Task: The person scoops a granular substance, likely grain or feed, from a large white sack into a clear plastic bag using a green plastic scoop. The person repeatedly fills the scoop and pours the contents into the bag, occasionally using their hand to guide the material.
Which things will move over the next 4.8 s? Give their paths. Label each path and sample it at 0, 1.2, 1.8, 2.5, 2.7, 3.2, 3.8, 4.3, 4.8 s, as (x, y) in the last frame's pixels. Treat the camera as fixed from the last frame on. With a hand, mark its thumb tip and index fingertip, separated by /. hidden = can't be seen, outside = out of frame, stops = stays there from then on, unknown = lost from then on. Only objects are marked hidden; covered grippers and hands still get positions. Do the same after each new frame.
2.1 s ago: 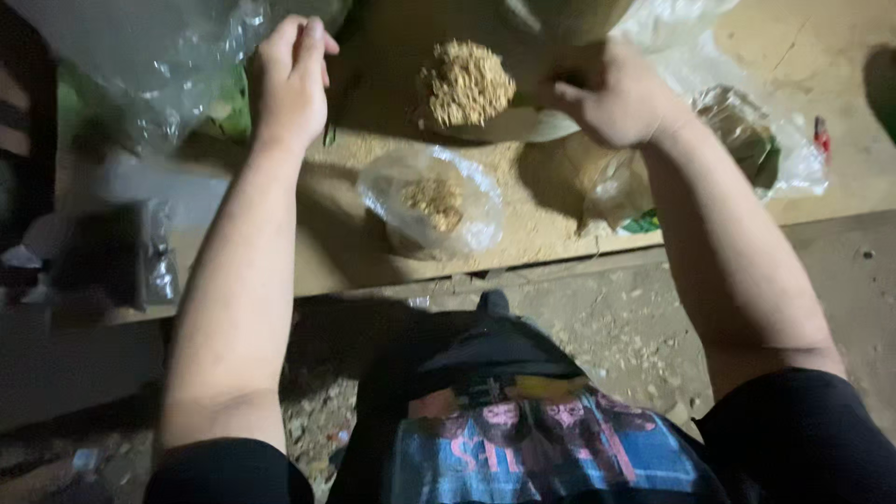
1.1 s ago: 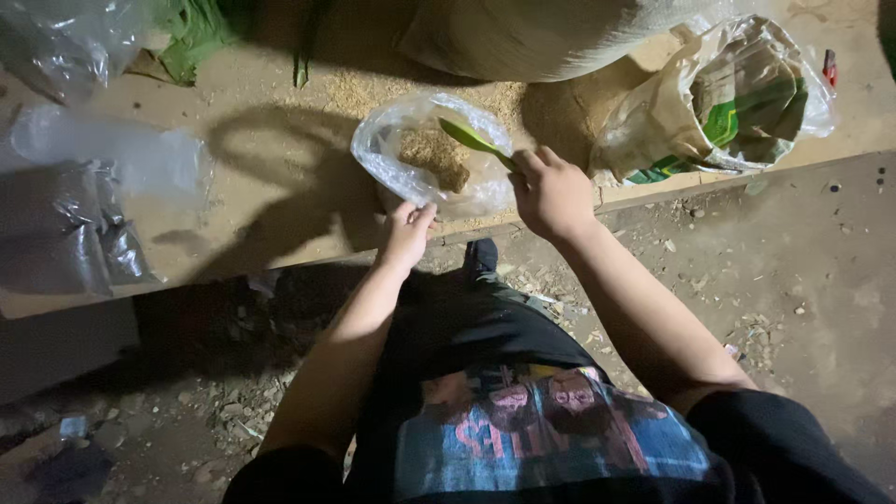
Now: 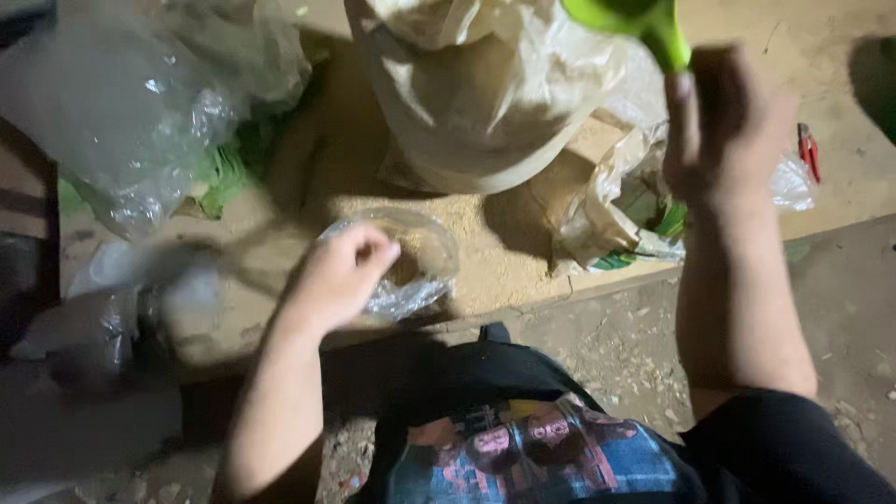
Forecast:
green plastic scoop: (651, 21) outside outside outside (628, 45) outside outside (595, 18) outside
large white woven sack: (483, 77) (522, 6) (529, 1) outside outside outside (565, 2) (549, 8) (534, 11)
left hand: (400, 249)/(390, 252) outside outside outside outside outside (513, 137)/outside (525, 132)/outside (531, 143)/(493, 17)
right hand: (679, 84)/(678, 86) outside outside (716, 25)/(705, 17) (698, 69)/(691, 62) outside outside/(663, 5) (645, 10)/(622, 15) (551, 19)/(533, 10)

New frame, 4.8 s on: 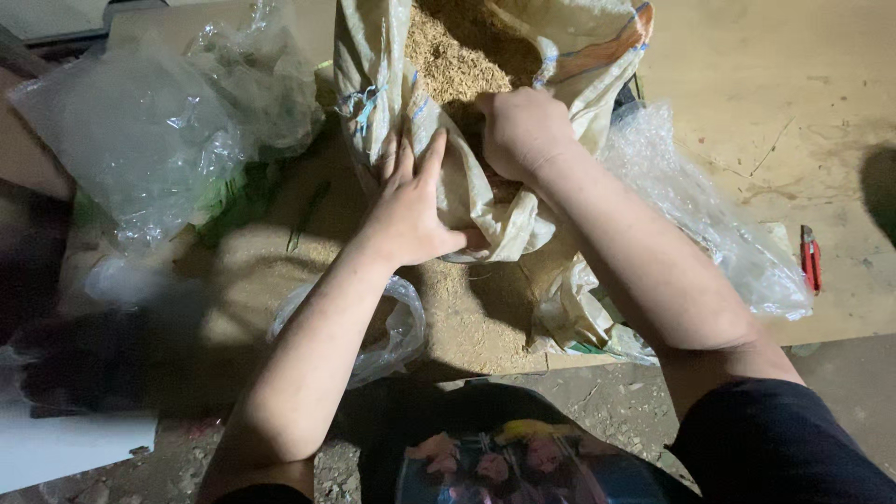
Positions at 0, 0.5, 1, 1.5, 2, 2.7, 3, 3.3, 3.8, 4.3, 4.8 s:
green plastic scoop: (510, 109) (494, 84) (487, 73) (461, 55) (322, 202) (365, 288) (356, 299) (471, 191) (534, 97) (503, 78) (506, 95)
large white woven sack: (476, 119) (467, 126) (445, 140) (445, 140) (445, 140) (445, 140) (445, 140) (445, 140) (445, 140) (494, 92) (496, 99)
left hand: (471, 240)/(434, 123) (410, 155)/(387, 119) (358, 125)/(356, 128) (308, 153)/(299, 155) (252, 200)/(255, 199) (236, 303)/(239, 303) (235, 293)/(237, 291) (231, 233)/(231, 230) (474, 72)/(476, 37) (469, 115)/(462, 58) (466, 109)/(452, 48)
right hand: (496, 124)/(483, 112) (505, 101)/(507, 86) (504, 96)/(513, 82) (477, 77)/(491, 51) (351, 222)/(353, 207) (388, 318)/(394, 306) (387, 328)/(393, 317) (501, 249)/(506, 234) (559, 105)/(566, 113) (519, 82)/(524, 73) (501, 98)/(525, 95)

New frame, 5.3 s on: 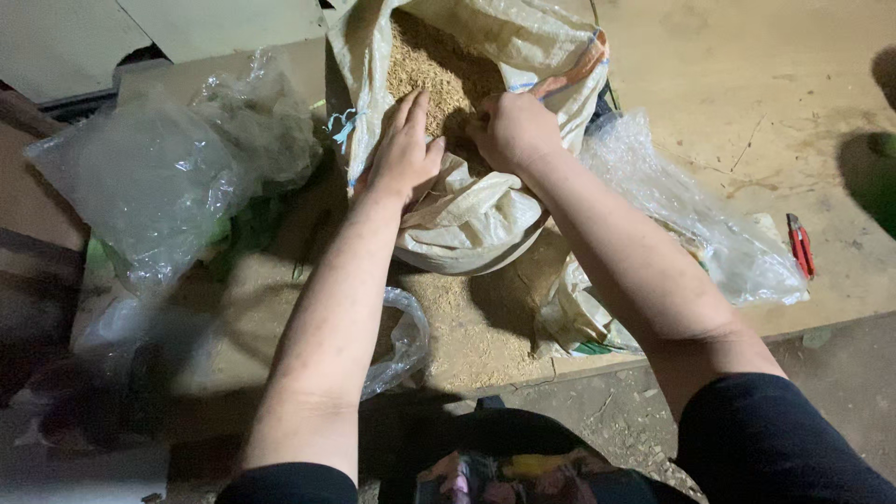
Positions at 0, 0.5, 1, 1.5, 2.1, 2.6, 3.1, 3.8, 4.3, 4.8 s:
green plastic scoop: (473, 123) (493, 84) (493, 72) (366, 153) (320, 330) (325, 329) (366, 299) (486, 147) (461, 119) (459, 131)
large white woven sack: (469, 134) (464, 143) (459, 152) (459, 152) (459, 152) (459, 152) (459, 152) (445, 168) (457, 168) (462, 173)
left hand: (442, 140)/(425, 87) (418, 65)/(420, 47) (393, 61)/(396, 63) (243, 129)/(250, 131) (199, 309)/(208, 303) (178, 348)/(182, 340) (177, 307)/(176, 296) (425, 147)/(417, 91) (441, 147)/(418, 92) (441, 131)/(414, 84)
right hand: (470, 128)/(488, 123) (506, 90)/(521, 89) (504, 88)/(525, 84) (389, 176)/(405, 157) (335, 338)/(345, 327) (357, 364)/(355, 346) (393, 359)/(399, 359) (514, 169)/(527, 165) (470, 124)/(485, 126) (474, 136)/(481, 125)

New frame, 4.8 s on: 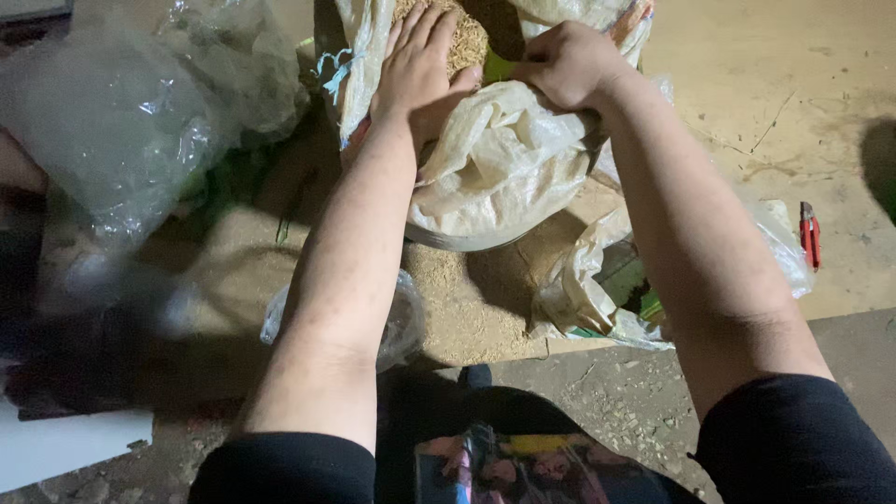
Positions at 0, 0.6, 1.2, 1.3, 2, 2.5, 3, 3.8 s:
green plastic scoop: (497, 67) (491, 53) (481, 49) (481, 49) (501, 3) (432, 36) (323, 246) (334, 256)
large white woven sack: (490, 119) (488, 114) (474, 109) (472, 107) (452, 121) stops
left hand: (475, 66)/(450, 7) (475, 83)/(444, 5) (437, 52)/(422, 60) (434, 40)/(421, 49) outside (284, 6)/(278, 27) (194, 239)/(194, 238) (185, 232)/(171, 222)
right hand: (514, 74)/(522, 62) (510, 64)/(520, 63) (504, 58)/(510, 49) (508, 54)/(513, 46) (530, 14)/(542, 6) (466, 47)/(473, 29) (356, 255)/(358, 244) (401, 293)/(392, 277)

